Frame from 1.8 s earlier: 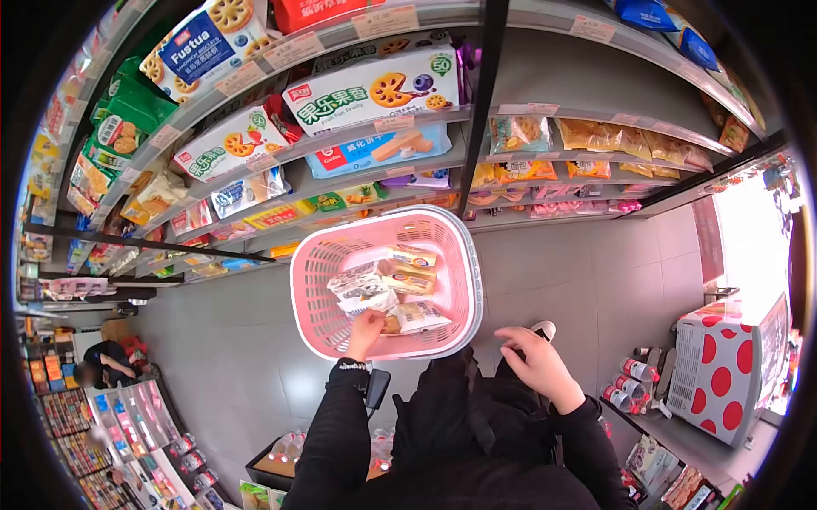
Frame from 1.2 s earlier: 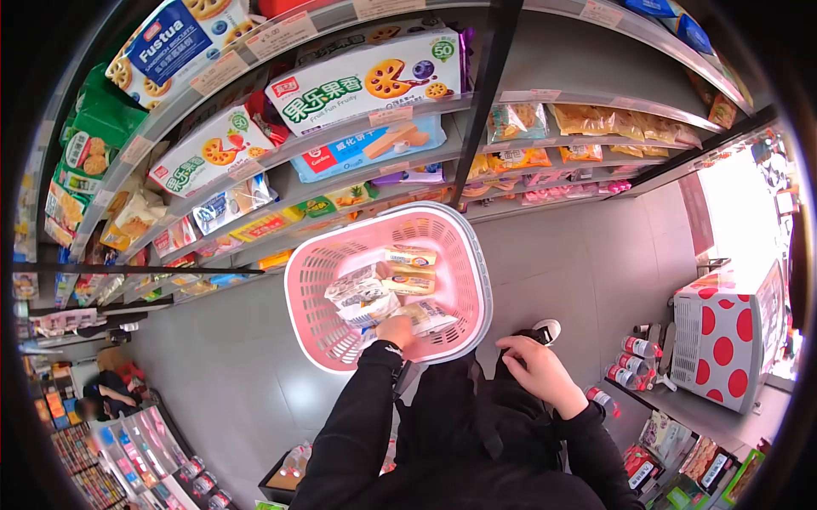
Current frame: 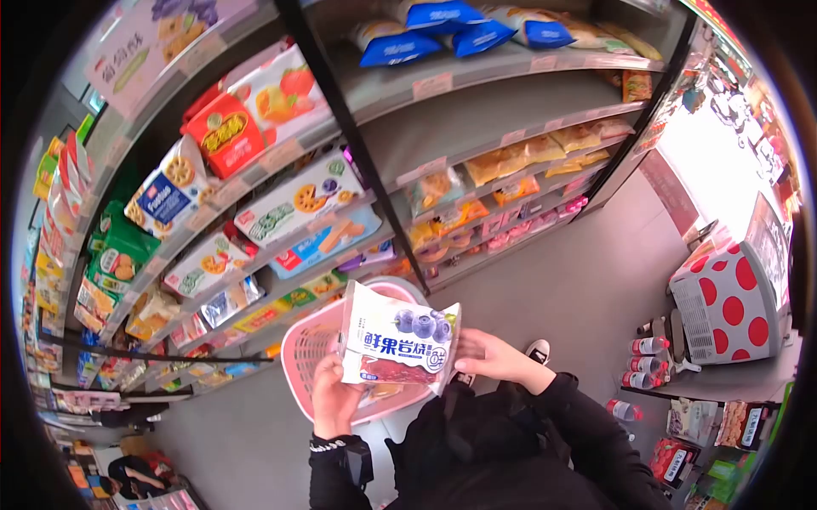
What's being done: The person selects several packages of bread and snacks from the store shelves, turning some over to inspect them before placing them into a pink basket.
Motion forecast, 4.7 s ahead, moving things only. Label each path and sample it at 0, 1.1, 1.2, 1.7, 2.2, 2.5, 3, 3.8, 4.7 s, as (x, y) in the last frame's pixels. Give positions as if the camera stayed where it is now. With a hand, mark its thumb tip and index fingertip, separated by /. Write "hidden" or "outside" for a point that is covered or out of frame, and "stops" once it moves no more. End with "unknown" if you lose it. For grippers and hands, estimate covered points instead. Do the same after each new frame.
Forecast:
white blueberry pastry packet: (401, 339) (639, 210) (629, 198) (606, 103) (602, 96) stops
left hand: (337, 369)/(345, 356) (620, 206)/(616, 205) (615, 192)/(612, 190) (590, 95)/(587, 93) (555, 133)/(552, 131) (579, 106)/(572, 99) (629, 191)/(630, 185) (570, 293)/(570, 284) (381, 350)/(387, 364)
right hand: (456, 363)/(448, 332) (665, 215)/(650, 215) (653, 203)/(638, 204) (626, 98)/(618, 101) (614, 91)/(610, 83) (630, 97)/(632, 88) (668, 215)/(660, 209) (631, 290)/(623, 285) (469, 356)/(465, 349)

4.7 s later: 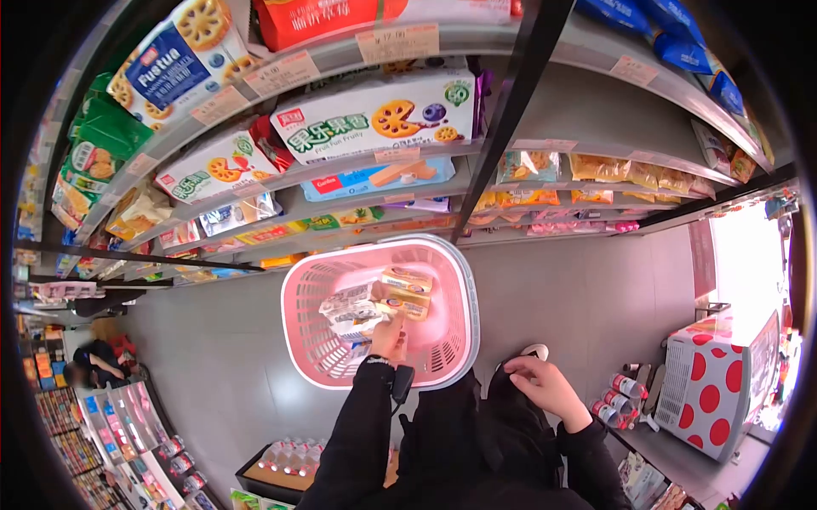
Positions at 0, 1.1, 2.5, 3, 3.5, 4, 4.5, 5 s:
cream Brutto mini bread pouch: (405, 303) (444, 354) (723, 331) (722, 247) (712, 158) (703, 147) (694, 138) (685, 130)
left hand: (401, 315)/(401, 330) (444, 363)/(456, 353) (688, 350)/(686, 315) (699, 262)/(690, 250) (697, 143)/(688, 155) (672, 118)/(667, 116) (685, 142)/(683, 136) (677, 266)/(678, 259)
right hand: (516, 378)/(512, 367) (488, 383)/(485, 353) (734, 320)/(730, 311) (729, 264)/(730, 240) (718, 152)/(713, 136) (694, 134)/(693, 126) (715, 165)/(719, 149) (704, 288)/(700, 275)

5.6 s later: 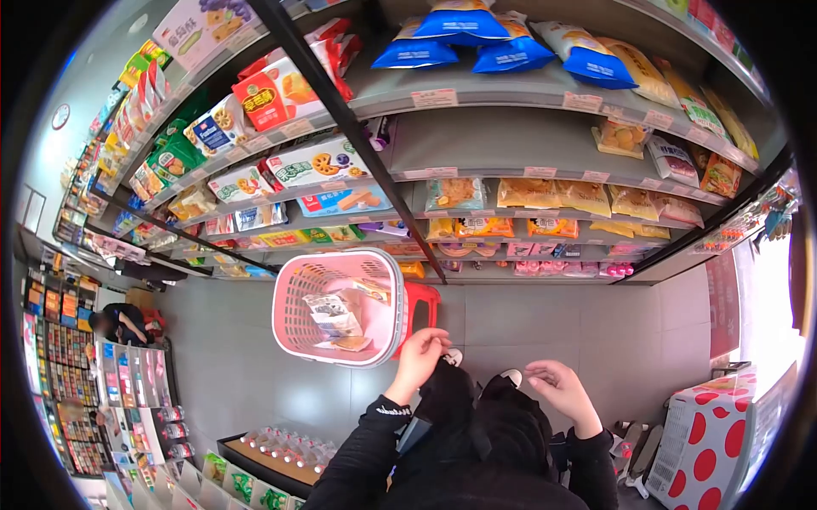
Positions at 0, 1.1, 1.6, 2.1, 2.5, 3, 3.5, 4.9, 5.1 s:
cream Brutto mini bread pouch: (373, 291) (369, 285) (320, 291) (516, 352) (625, 334) (638, 213) (636, 159) (626, 162) (629, 160)
left hand: (438, 341)/(446, 334) (359, 286)/(360, 288) (317, 291)/(319, 289) (503, 343)/(503, 334) (566, 338)/(589, 282) (611, 234)/(606, 219) (618, 161)/(611, 155) (610, 174)/(607, 143) (621, 173)/(617, 137)
right hand: (534, 380)/(530, 368) (394, 340)/(394, 334) (363, 308)/(370, 282) (543, 345)/(543, 337) (650, 326)/(645, 323) (671, 204)/(664, 204) (663, 137)/(657, 134) (645, 167)/(650, 154) (649, 168)/(653, 150)

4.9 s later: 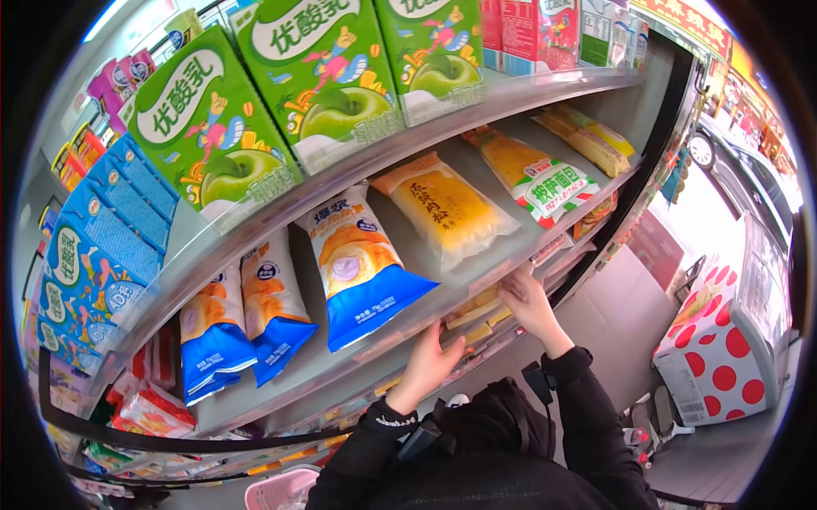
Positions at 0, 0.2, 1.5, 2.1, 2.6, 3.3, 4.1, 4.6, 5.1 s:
cream Brutto mini bread pouch: (475, 306) (477, 302) (474, 288) stops
blue and white pork floss bread packet: hidden hidden hidden outside outside outside outside outside (486, 500)
left hand: (461, 342)/(443, 304) (472, 339)/(451, 296) (491, 487)/(492, 476) outside outside outside outside outside outside/(466, 499)
right hand: (499, 295)/(501, 270) (505, 287)/(503, 262) (564, 466)/(557, 459) outside/(494, 509) outside outside outside outside outside/(497, 495)

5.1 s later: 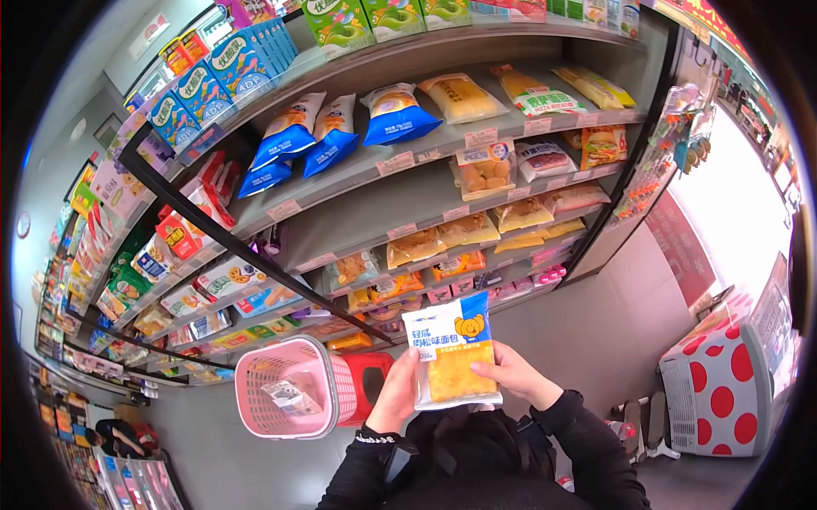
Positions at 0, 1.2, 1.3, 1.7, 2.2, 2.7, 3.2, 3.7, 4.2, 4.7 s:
blue and white pork floss bread packet: (452, 354) hidden hidden (422, 186) stops
blue and white pork floss bread packet: (299, 404) (299, 404) (299, 404) (299, 404) (299, 404) (299, 404) (299, 404) (293, 406) (294, 402) (272, 375)
left hand: (414, 350)/(434, 344) (375, 184)/(382, 179) (373, 186)/(379, 181) (364, 228)/(371, 220) (395, 369)/(402, 361) (320, 394)/(325, 388) (297, 399)/(298, 393) (304, 397)/(304, 398) (274, 402)/(274, 399) (218, 361)/(223, 358)
right hand: (472, 365)/(463, 347) (435, 194)/(434, 186) (435, 189)/(434, 182) (438, 238)/(431, 217) (482, 378)/(476, 365) (432, 395)/(428, 383) (346, 399)/(349, 391) (344, 404)/(349, 396) (332, 398)/(335, 390) (313, 365)/(321, 348)

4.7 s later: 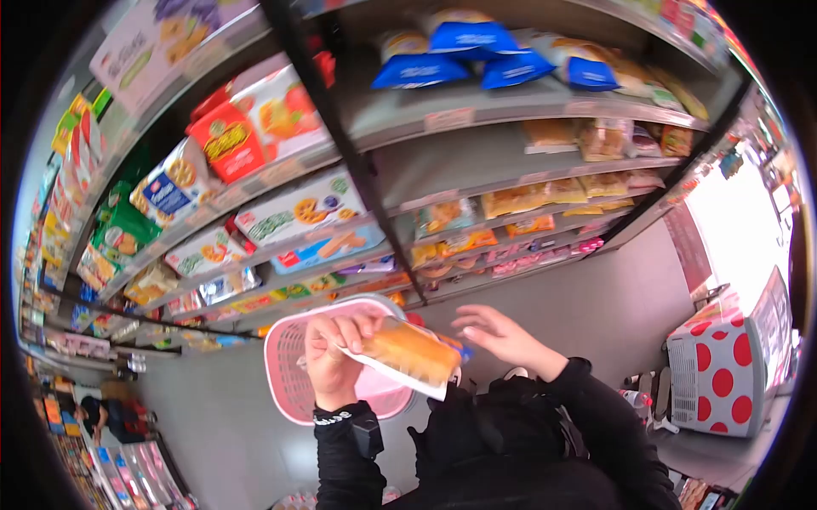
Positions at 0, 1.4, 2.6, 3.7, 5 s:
blue and white pork floss bread packet: (406, 356) (564, 273) hidden (552, 145) (552, 145)
left hand: (340, 350)/(341, 342) (537, 248)/(546, 252) (495, 142)/(496, 135) (544, 227)/(547, 218) (391, 372)/(396, 366)
right hand: (468, 334)/(460, 310) (611, 239)/(590, 244) (556, 119)/(558, 102) (618, 254)/(609, 239) (530, 382)/(523, 369)

